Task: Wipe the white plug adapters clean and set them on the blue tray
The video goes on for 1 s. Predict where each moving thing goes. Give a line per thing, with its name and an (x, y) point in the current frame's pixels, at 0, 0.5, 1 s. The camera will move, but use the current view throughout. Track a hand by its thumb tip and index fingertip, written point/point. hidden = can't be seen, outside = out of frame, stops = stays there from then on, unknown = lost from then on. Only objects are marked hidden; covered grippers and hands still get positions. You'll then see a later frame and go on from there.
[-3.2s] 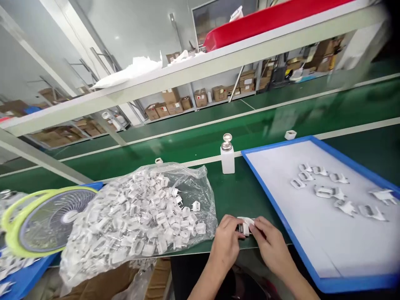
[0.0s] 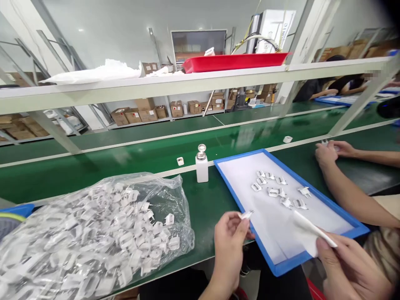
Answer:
white plug adapter: (246, 216) (247, 193) (249, 176)
folded white wiping cloth: (311, 232) (270, 223) (237, 216)
left hand: (241, 218)/(245, 222) (256, 189)/(251, 173) (176, 214)/(180, 216)

